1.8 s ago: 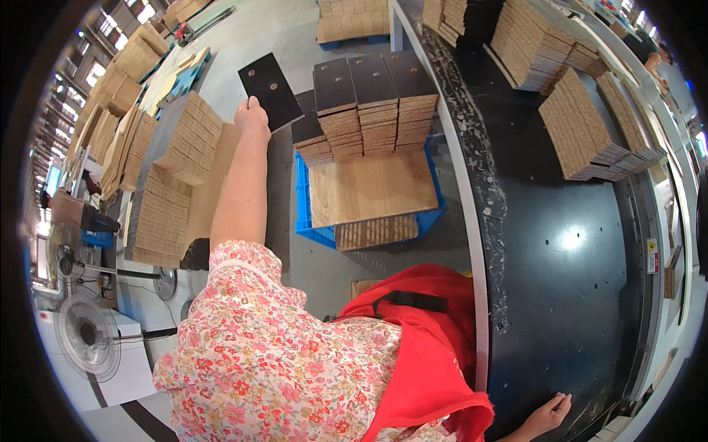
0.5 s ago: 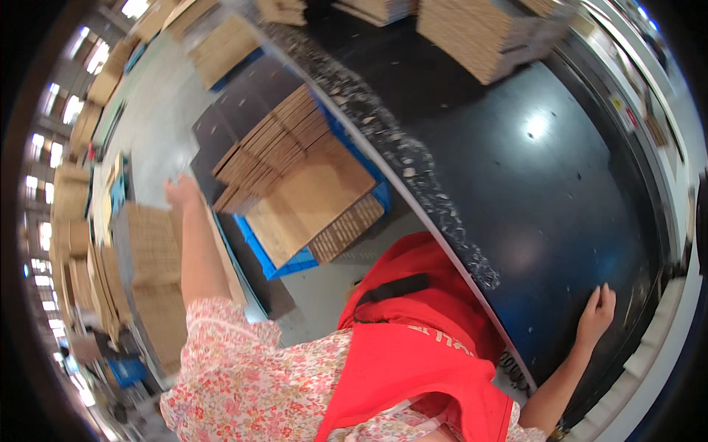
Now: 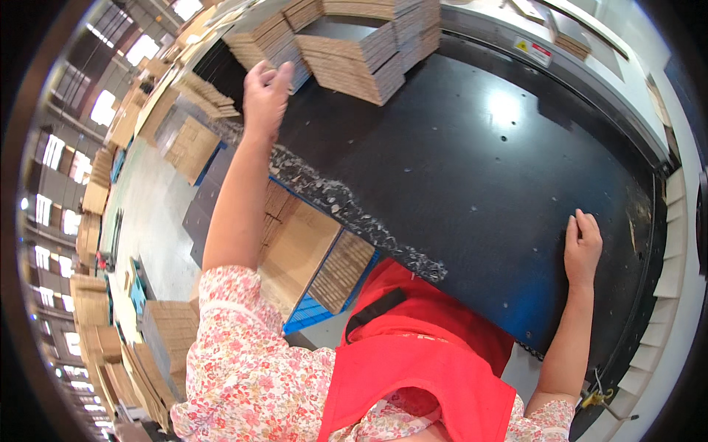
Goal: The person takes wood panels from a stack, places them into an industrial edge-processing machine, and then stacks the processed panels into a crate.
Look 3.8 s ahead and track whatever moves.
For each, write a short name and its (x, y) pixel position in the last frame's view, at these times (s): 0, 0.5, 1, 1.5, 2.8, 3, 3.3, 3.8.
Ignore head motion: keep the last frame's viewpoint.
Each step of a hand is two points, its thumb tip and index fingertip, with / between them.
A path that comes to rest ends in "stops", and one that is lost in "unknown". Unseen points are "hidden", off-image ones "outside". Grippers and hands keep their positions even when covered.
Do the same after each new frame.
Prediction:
plain black wood panel: (341, 28) (323, 35) (341, 29) (540, 151) (574, 196) (568, 193) (577, 218) (564, 215)
left hand: (287, 65)/(263, 63) (306, 42)/(305, 46) (315, 56)/(326, 54) (501, 150)/(498, 136) (542, 192)/(552, 185) (539, 193)/(551, 179) (547, 213)/(560, 196) (478, 140)/(472, 120)
right hand: (574, 217)/(577, 215) (575, 217)/(577, 214) (575, 216)/(577, 212) (579, 214)/(581, 209) (587, 216)/(605, 209) (569, 221)/(587, 210) (573, 222)/(580, 211) (567, 232)/(570, 220)

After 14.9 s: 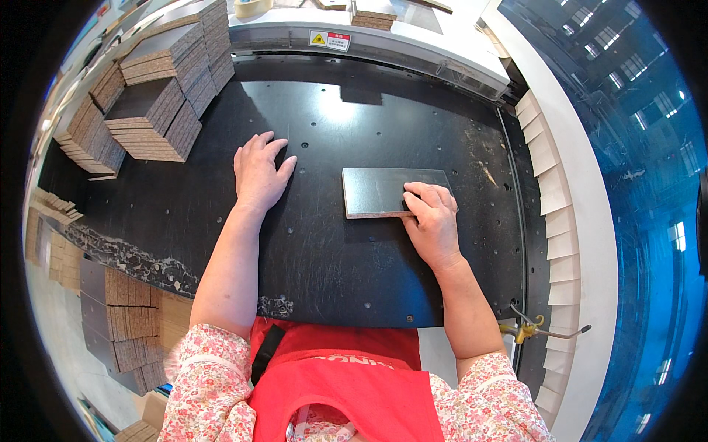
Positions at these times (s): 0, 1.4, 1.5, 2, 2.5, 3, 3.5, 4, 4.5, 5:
plain black wood panel: (396, 192) (396, 188) (396, 188) (459, 185) (461, 187) (473, 152) (471, 133) (463, 128) (469, 113) (474, 111)
black wood panel with two holes: hidden (403, 72) (403, 72) (403, 72) (401, 69) (362, 101) (315, 109) (309, 102) (315, 102) (317, 101)
right hand: (406, 211)/(405, 199) (405, 205)/(402, 194) (407, 203)/(403, 192) (463, 196)/(462, 185) (465, 204)/(467, 192) (481, 159)/(479, 152) (477, 141)/(475, 133) (471, 137)/(469, 130) (482, 122)/(481, 122) (496, 118)/(496, 119)

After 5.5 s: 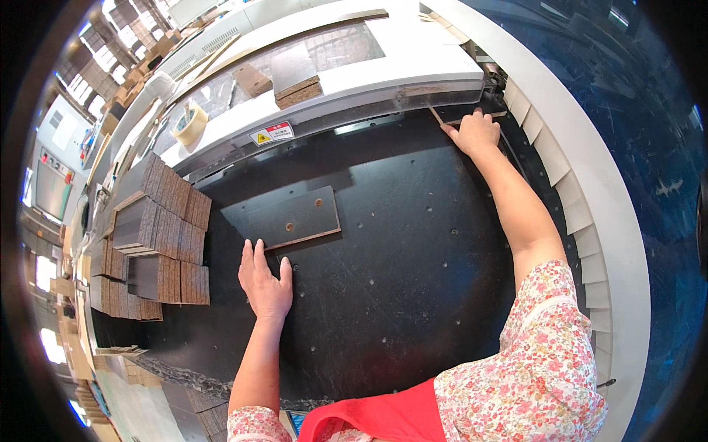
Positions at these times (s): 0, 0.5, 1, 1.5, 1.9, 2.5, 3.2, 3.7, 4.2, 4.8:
plain black wood panel: (467, 108) (474, 105) (475, 106) (476, 108) (484, 99) stops
black wood panel with two holes: (288, 220) (291, 219) (291, 219) (290, 220) (289, 225) (415, 232) (475, 210) (496, 190) (515, 176) (451, 132)
left hand: (283, 262)/(257, 242) (284, 261)/(258, 241) (285, 261)/(258, 241) (291, 259)/(262, 239) (294, 253)/(268, 236) (381, 233)/(371, 218) (456, 226)/(430, 185) (466, 216)/(453, 172) (475, 176)/(479, 171) (437, 151)/(424, 145)
right hand: (447, 130)/(470, 125) (446, 120)/(482, 115) (447, 118)/(483, 117) (449, 118)/(484, 115) (435, 156)/(457, 138) (442, 290)/(448, 275) (436, 290)/(435, 280) stops

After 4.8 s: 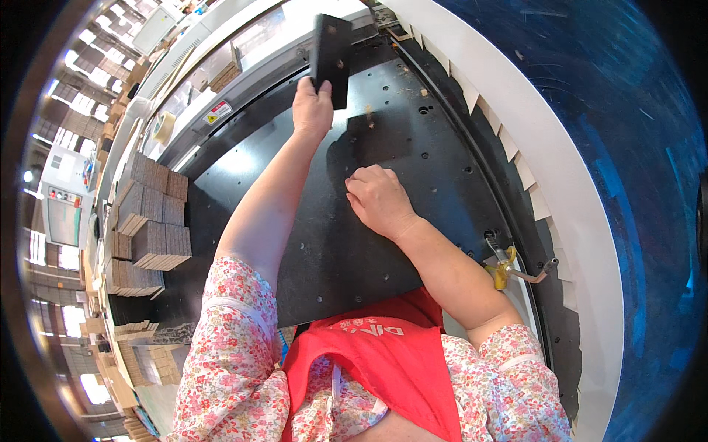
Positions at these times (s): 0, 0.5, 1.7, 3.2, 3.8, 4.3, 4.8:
black wood panel with two holes: (331, 61) (337, 59) (197, 426) (227, 412) (226, 416) stops
left hand: (332, 81)/(323, 81) (346, 93)/(337, 88) (214, 432)/(214, 428) (225, 419)/(228, 420) (211, 403)/(212, 406) (199, 395)/(195, 404) (159, 250)/(152, 260)
right hand: (351, 192)/(353, 189) (357, 193)/(356, 184) (385, 159)/(385, 148) (373, 159)/(374, 146) (375, 160)/(379, 147) (391, 152)/(388, 137) (378, 167)/(377, 154)

